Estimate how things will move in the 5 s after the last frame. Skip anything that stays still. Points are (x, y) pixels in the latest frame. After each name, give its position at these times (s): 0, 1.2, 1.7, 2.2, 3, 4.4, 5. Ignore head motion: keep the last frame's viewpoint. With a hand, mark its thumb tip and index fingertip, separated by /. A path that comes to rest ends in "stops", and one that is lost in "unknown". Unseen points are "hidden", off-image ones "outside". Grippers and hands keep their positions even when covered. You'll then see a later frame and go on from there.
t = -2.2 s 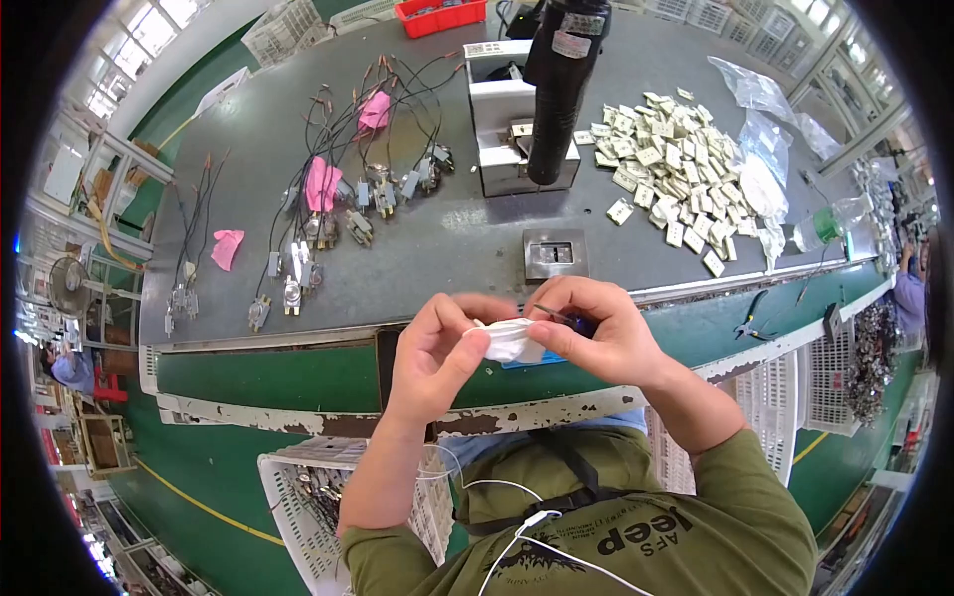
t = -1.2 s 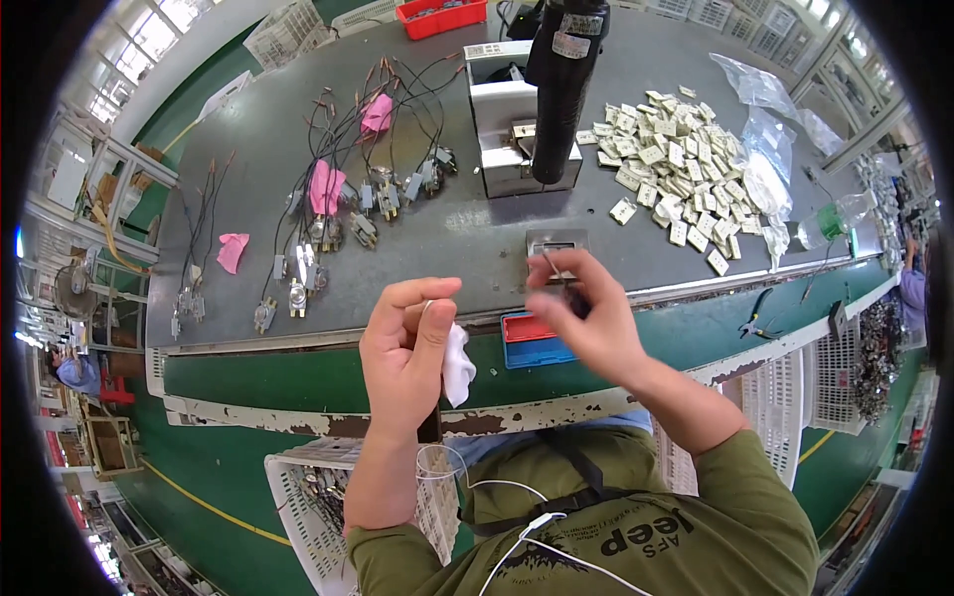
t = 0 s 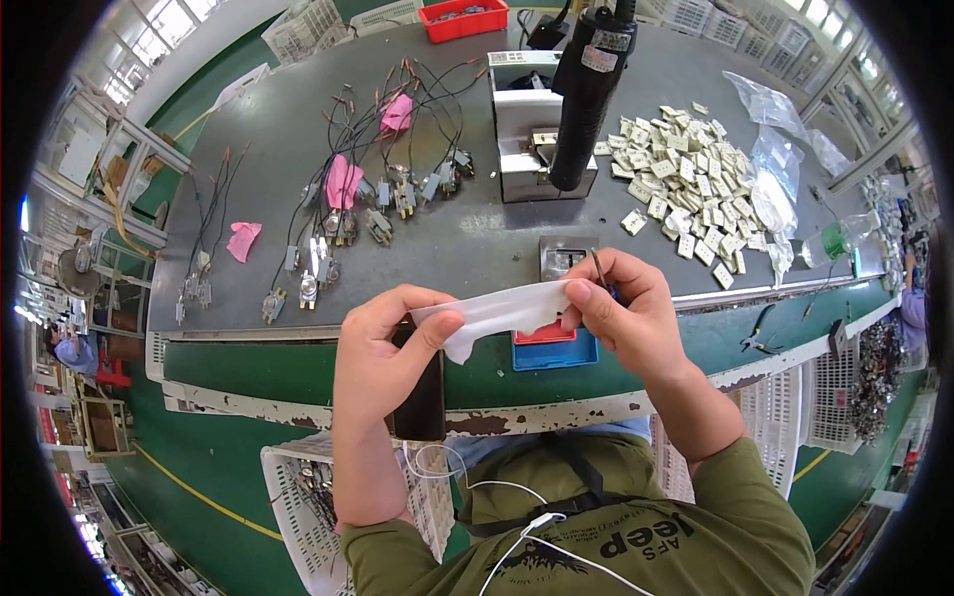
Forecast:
white cleaning cloth: (499, 313) (503, 308) (442, 314) (433, 317) (474, 304) (510, 297) (512, 325)
blue-handled screwdriver: (607, 285) (615, 288) (537, 327) (458, 364) hidden hidden hidden
left hand: (455, 315)/(445, 315) (440, 281)/(432, 279) (446, 294)/(431, 283) (436, 290)/(423, 282) (473, 366)/(490, 326) (523, 345)/(511, 315) (491, 328)/(490, 313)
right hand: (572, 283)/(564, 286) (580, 286)/(570, 283) (544, 329)/(516, 302) (463, 374)/(426, 360) (483, 353)/(464, 322) (534, 312)/(512, 291) (511, 337)/(508, 328)

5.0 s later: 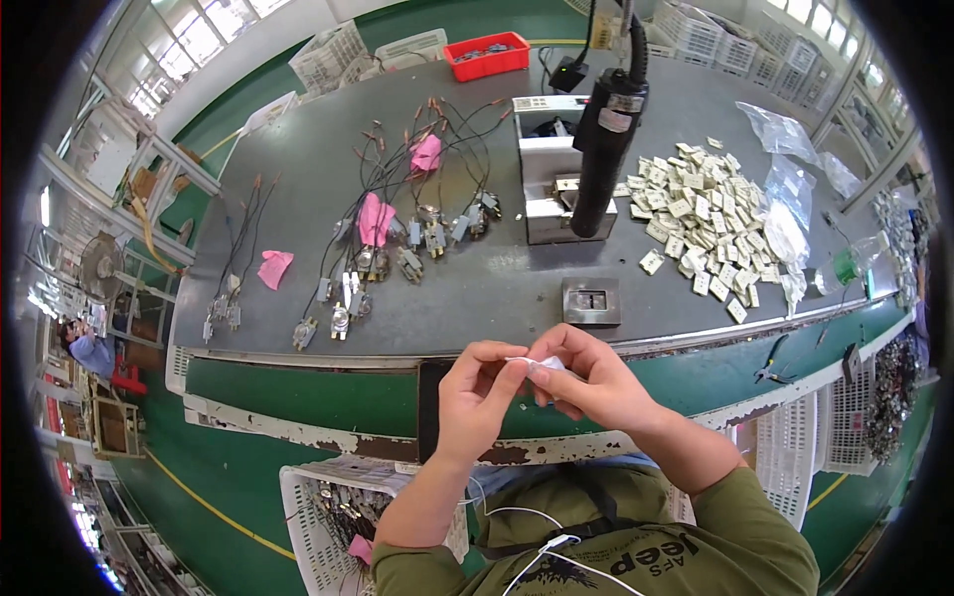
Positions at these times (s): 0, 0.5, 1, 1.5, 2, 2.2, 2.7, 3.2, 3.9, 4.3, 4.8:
white cleaning cloth: (537, 364) (573, 360) (565, 367) (590, 364) (581, 366) (579, 363) (546, 416) (541, 429) stops
blue-handled screwdriver: hidden (609, 371) (604, 379) (622, 359) (599, 359) (616, 353) (597, 402) (588, 413) stops
gray switch assembly with black wire: (359, 304) (360, 338) (363, 380) (368, 430) (430, 422) (450, 417) (503, 426) (512, 441) stops
left hand: (517, 366)/(517, 352) (369, 301)/(348, 282) (366, 327)/(359, 300) (371, 432)/(344, 402) (432, 447)/(389, 391) (463, 443)/(422, 395) (515, 456)/(487, 410) (524, 468)/(500, 422) (523, 460)/(498, 418) (522, 460)/(497, 419) (526, 467)/(498, 422)
right hand: (535, 375)/(533, 366) (588, 371)/(581, 358) (583, 380)/(574, 368) (612, 367)/(612, 359) (596, 363)/(593, 361) (602, 366)/(598, 362) (574, 421)/(564, 410) (567, 428)/(557, 423) stops

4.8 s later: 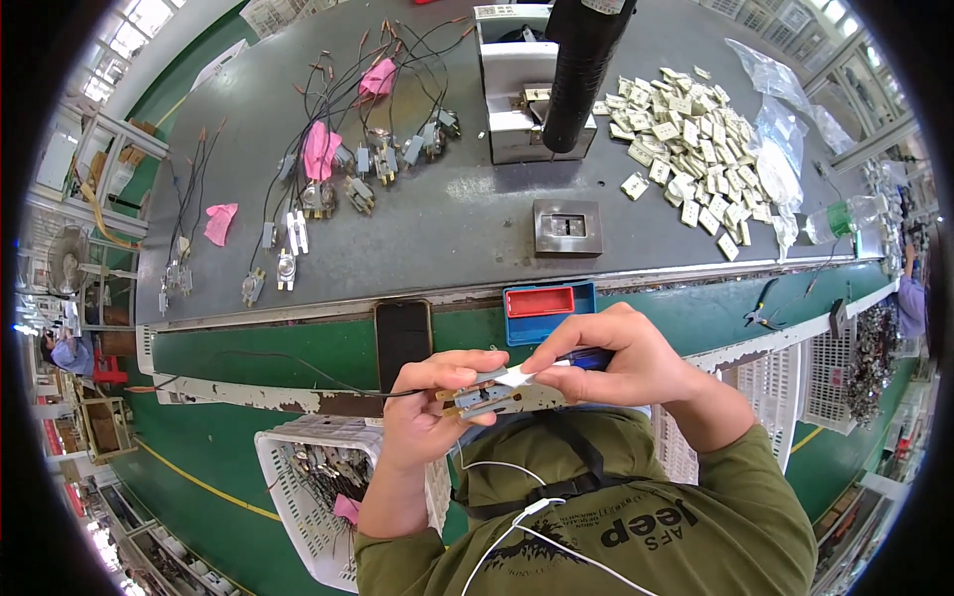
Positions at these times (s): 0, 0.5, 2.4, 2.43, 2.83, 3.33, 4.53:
white cleaning cloth: (514, 377) (512, 375) (514, 370) (513, 371) (515, 370) (526, 381) (546, 377)
blue-handled screwdriver: (578, 361) (577, 360) (576, 359) (577, 361) (579, 359) (590, 368) (601, 354)
right hand: (549, 381)/(536, 375) (546, 381)/(533, 374) (546, 376)/(533, 365) (545, 377)/(533, 365) (553, 377)/(540, 367) (558, 385)/(550, 379) (570, 368)/(557, 366)

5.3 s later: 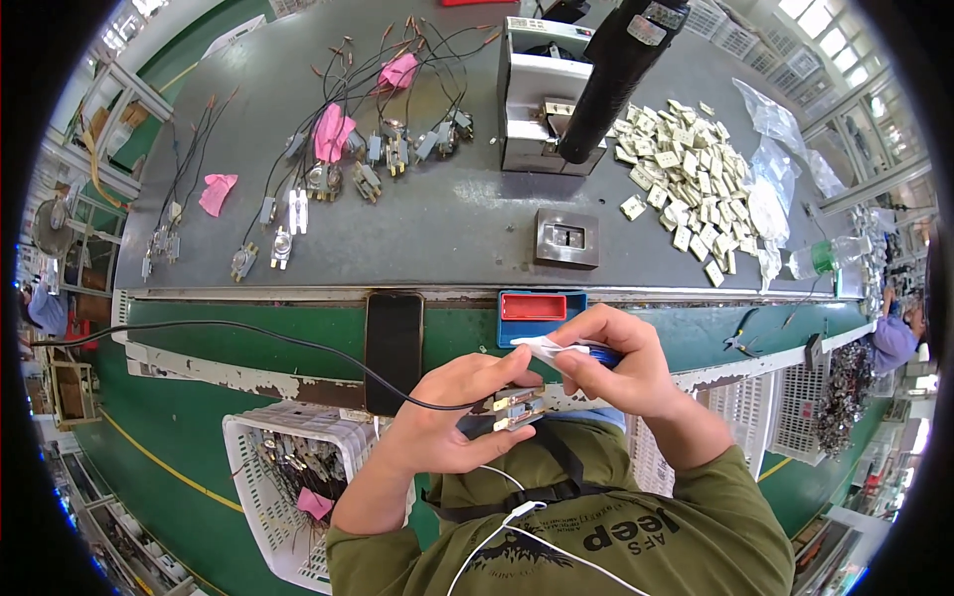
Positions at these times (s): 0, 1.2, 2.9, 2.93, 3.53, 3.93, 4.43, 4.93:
white cleaning cloth: (543, 349) (521, 380) (562, 372) (563, 372) (569, 350) (607, 363) (676, 358) (824, 158)
blue-handled screwdriver: (592, 353) (580, 368) hidden hidden (625, 348) (654, 377) (795, 235) (832, 177)
gray switch assembly with black wire: (510, 408) (480, 395) (488, 398) (489, 398) (505, 404) (657, 348) (762, 293) (811, 260)
left hand: (525, 431)/(533, 350) (500, 431)/(477, 372) (498, 437)/(474, 378) (498, 437)/(474, 378) (509, 433)/(503, 382) (602, 447)/(601, 402) (640, 455)/(634, 423) (567, 427)/(583, 391)
right hand: (564, 358)/(555, 344) (551, 383)/(542, 375) (572, 357)/(559, 362) (572, 358)/(560, 362) (586, 374)/(575, 357) (633, 378)/(624, 357) (699, 360)/(688, 346) (822, 162)/(821, 161)

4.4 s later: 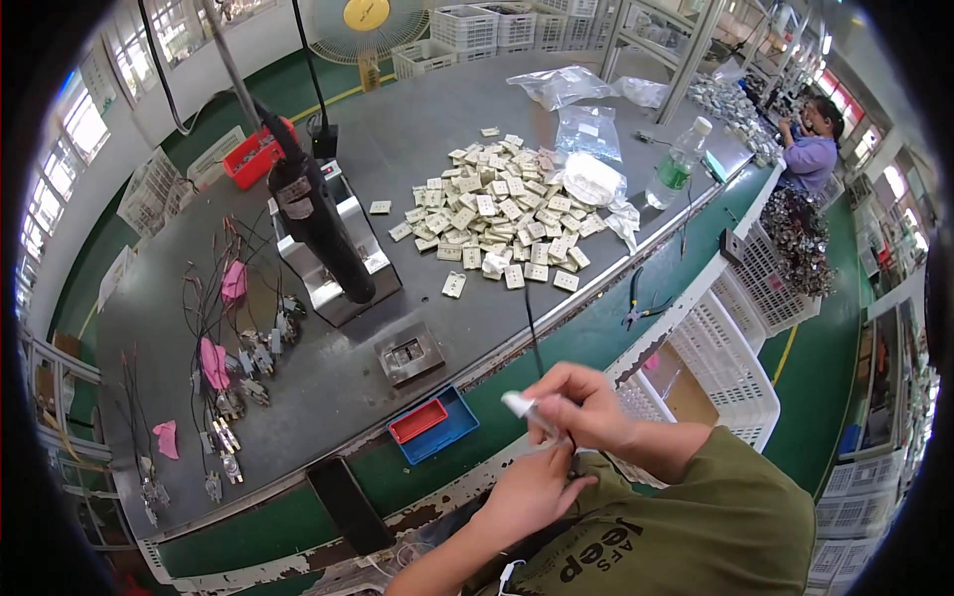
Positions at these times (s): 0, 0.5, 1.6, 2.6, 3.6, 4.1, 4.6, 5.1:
white cleaning cloth: (526, 408) (606, 91) (413, 439) (360, 470) (352, 462) (343, 471) (344, 484) (343, 465)
blue-handled screwdriver: (594, 205) (624, 100) (448, 425) hidden (390, 423) (377, 449) (376, 458) (383, 430)
gray switch assembly with black wire: (601, 275) (647, 196) (614, 225) stops
left hand: (586, 479)/(565, 456) (501, 495)/(494, 463) (419, 474)/(377, 439) (343, 470)/(344, 466) (308, 473)/(314, 470) (326, 469)/(324, 461) (322, 475)/(322, 469) (314, 474)/(318, 476)
right hand: (548, 397)/(535, 390) (605, 97)/(605, 95) (443, 445)/(398, 391) (438, 431)/(409, 424) (385, 444)/(392, 439) (365, 492)/(356, 454) (365, 483)/(353, 456) (364, 452)/(364, 448)

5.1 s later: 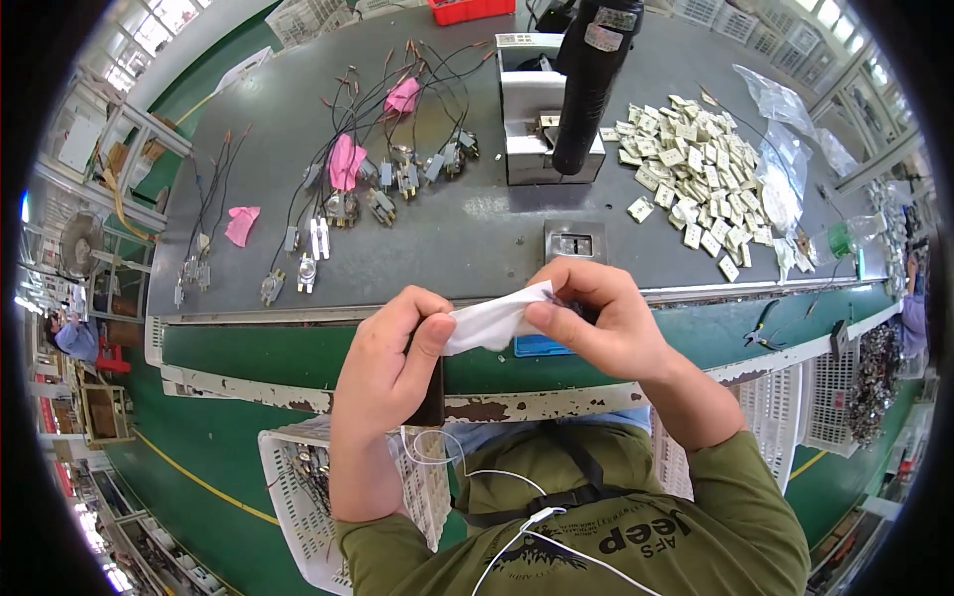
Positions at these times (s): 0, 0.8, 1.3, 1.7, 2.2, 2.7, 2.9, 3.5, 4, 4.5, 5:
white cleaning cloth: (492, 320) (516, 327) (508, 321) (496, 326) (495, 311) (474, 322) (473, 324) (418, 319) (415, 310) (428, 311) (450, 296)
blue-handled screwdriver: (566, 304) (600, 294) (599, 287) (598, 281) (597, 274) (546, 283) (533, 280) (566, 325) (439, 366) (438, 361) (444, 347)
left hand: (450, 316)/(443, 320) (436, 304)/(451, 329) (430, 307)/(437, 311) (424, 297)/(423, 300) (426, 288)/(420, 289) (447, 294)/(424, 292) (442, 291)/(422, 287) (419, 285)/(409, 277) (406, 279)/(392, 276) (411, 279)/(399, 274) (429, 308)/(430, 284)
right hand: (532, 317)/(528, 313) (567, 302)/(570, 304) (572, 297)/(574, 305) (571, 297)/(574, 306) (577, 289)/(578, 293) (536, 288)/(534, 302) (525, 289)/(520, 307) (541, 347)/(517, 297) (442, 385)/(406, 357) (437, 375)/(400, 344) (438, 365)/(412, 333)

